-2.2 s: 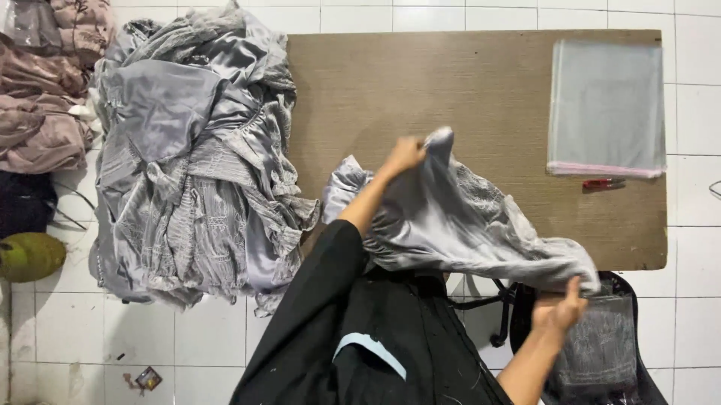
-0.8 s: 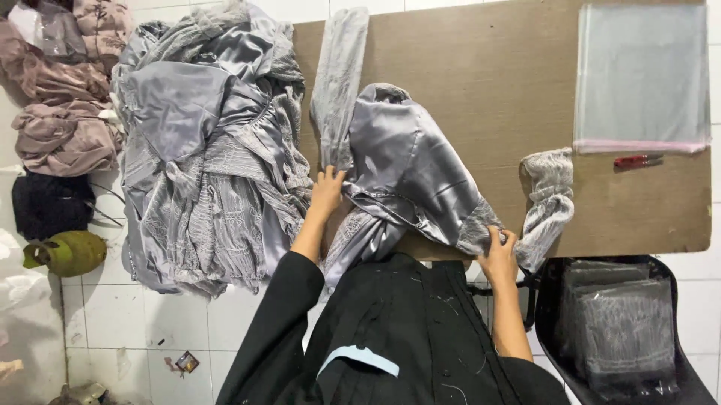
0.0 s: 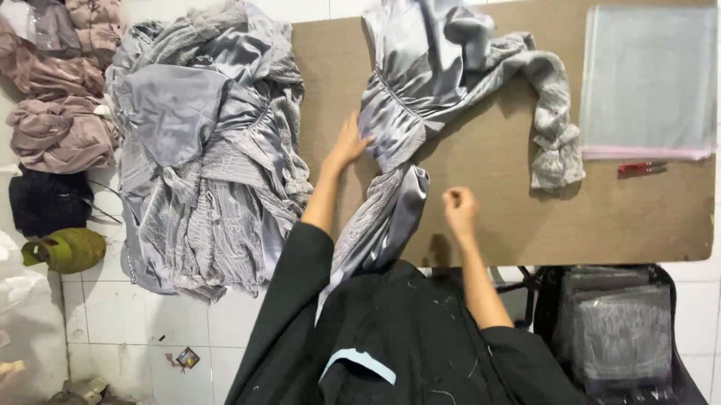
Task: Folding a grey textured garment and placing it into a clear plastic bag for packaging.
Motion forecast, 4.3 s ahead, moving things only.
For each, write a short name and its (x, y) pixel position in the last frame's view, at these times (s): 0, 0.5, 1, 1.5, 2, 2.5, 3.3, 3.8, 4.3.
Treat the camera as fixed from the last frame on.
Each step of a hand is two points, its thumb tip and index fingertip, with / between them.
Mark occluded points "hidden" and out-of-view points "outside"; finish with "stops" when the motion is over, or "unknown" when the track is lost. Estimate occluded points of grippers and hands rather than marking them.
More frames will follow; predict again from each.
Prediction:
grey textured satin dress: (422, 90) (427, 90) (486, 63) (526, 50) (502, 32) (508, 43) (446, 187) (462, 148) (423, 206)
left hand: (379, 132)/(359, 106) (387, 111)/(382, 97) unknown
right hand: (449, 190)/(453, 186) (418, 141)/(422, 137) outside outside unknown

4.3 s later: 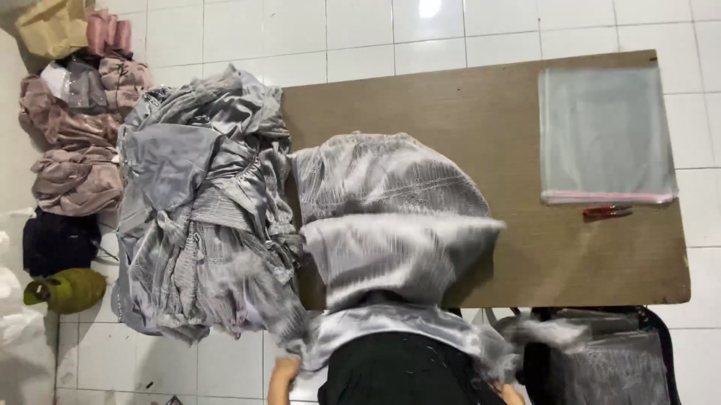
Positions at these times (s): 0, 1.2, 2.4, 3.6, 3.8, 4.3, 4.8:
grey textured satin dress: (394, 242) (384, 233) (381, 156) (391, 236) (397, 243) (397, 235) (408, 230)
left hand: (303, 355)/(279, 355) (272, 187)/(273, 181) (160, 208)/(158, 201) (259, 348)/(268, 334) (268, 350)/(277, 334) (288, 297)/(283, 290) (358, 154)/(352, 153)
right hand: (552, 371)/(555, 355) (500, 186)/(502, 187) (636, 258)/(609, 223) (542, 368)/(542, 354) (559, 385)/(547, 369) (495, 356)/(504, 364) (500, 360)/(511, 368)

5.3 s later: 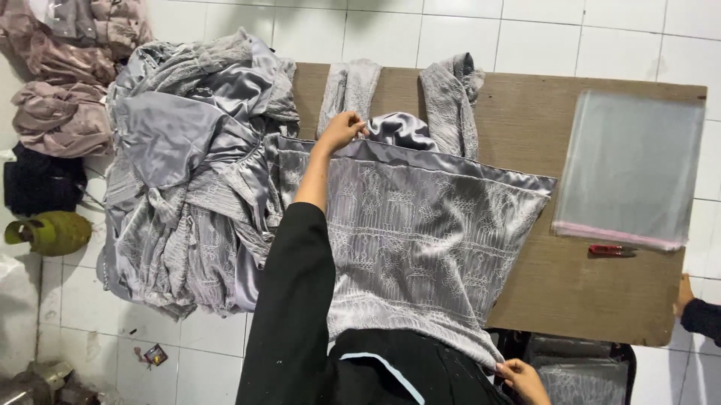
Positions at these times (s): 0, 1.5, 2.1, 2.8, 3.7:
grey textured satin dress: (411, 231) (395, 212) (392, 216) (394, 225) (402, 226)
red thread snips: (612, 250) (405, 166) (392, 156) (576, 301) (583, 309)
left hand: (366, 122)/(363, 128) (379, 114)/(379, 116) (364, 120)/(360, 123) (310, 335)/(297, 311) (328, 340)/(322, 335)
right hand: (496, 362)/(498, 368) (398, 166)/(401, 169) (390, 158)/(394, 162) (551, 295)/(566, 302) (491, 334)/(489, 340)

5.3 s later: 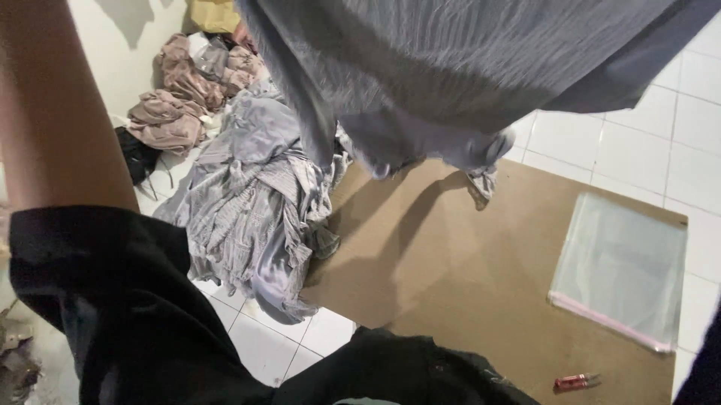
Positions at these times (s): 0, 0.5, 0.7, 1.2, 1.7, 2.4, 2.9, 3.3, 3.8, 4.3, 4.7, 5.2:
grey textured satin dress: hidden hidden hidden (486, 214) (515, 264) (518, 263) (512, 254) (514, 265) (511, 251) (493, 240) (498, 231) (489, 226)

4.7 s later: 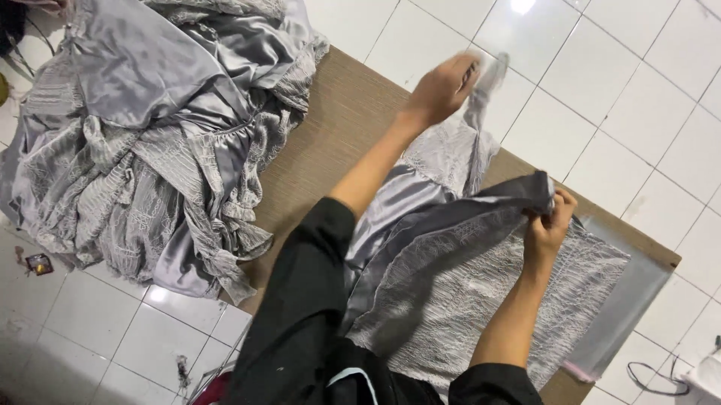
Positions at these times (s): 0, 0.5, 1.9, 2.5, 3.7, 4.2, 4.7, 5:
grey textured satin dress: (473, 281) (464, 258) (435, 273) (430, 257) (410, 243) (406, 231) (429, 238) (429, 238)
left hand: (481, 81)/(482, 72) (347, 230)/(334, 216) (317, 356)/(302, 356) (333, 352)/(316, 348) (266, 303)/(260, 301) (299, 240)/(290, 229) (328, 240)/(313, 216) (312, 301)/(305, 284)
right hand: (532, 203)/(533, 197) (484, 201)/(505, 185) (515, 296)/(527, 288) (481, 132)/(496, 120) (390, 140)/(381, 124) (361, 162)/(353, 151) (342, 174)/(355, 144) (412, 169)/(423, 154)

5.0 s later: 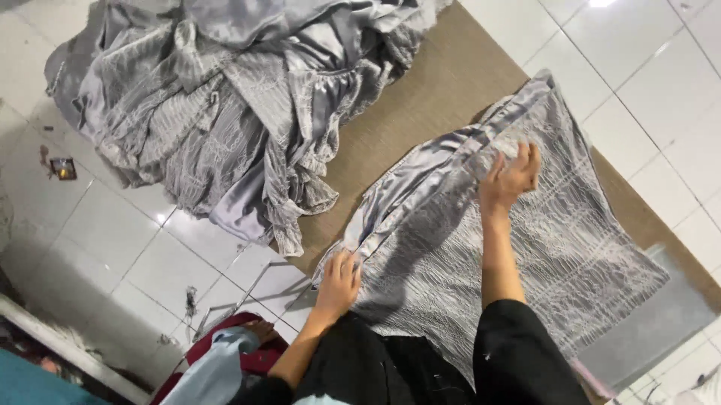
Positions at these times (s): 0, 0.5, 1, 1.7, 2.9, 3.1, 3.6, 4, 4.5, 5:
grey textured satin dress: (496, 231) (495, 234) (484, 251) (490, 264) (508, 256) (512, 261) (518, 265) (513, 264) (523, 255) (507, 255)
left hand: (362, 270)/(357, 252) (337, 293)/(322, 287) (346, 309)/(325, 287) (328, 318)/(312, 327) (395, 285)/(384, 273) (396, 270)/(383, 268) (449, 247)/(460, 240) (418, 261)/(429, 259) (438, 239)/(450, 217) (402, 215)/(401, 189)
right hand: (498, 156)/(517, 143) (503, 285)/(513, 278) (483, 382)/(491, 387) outside (522, 358)/(531, 351) (522, 361)/(530, 353) (515, 363)/(531, 358) (516, 376)/(518, 375) (540, 347)/(553, 347) (541, 333)/(564, 328)

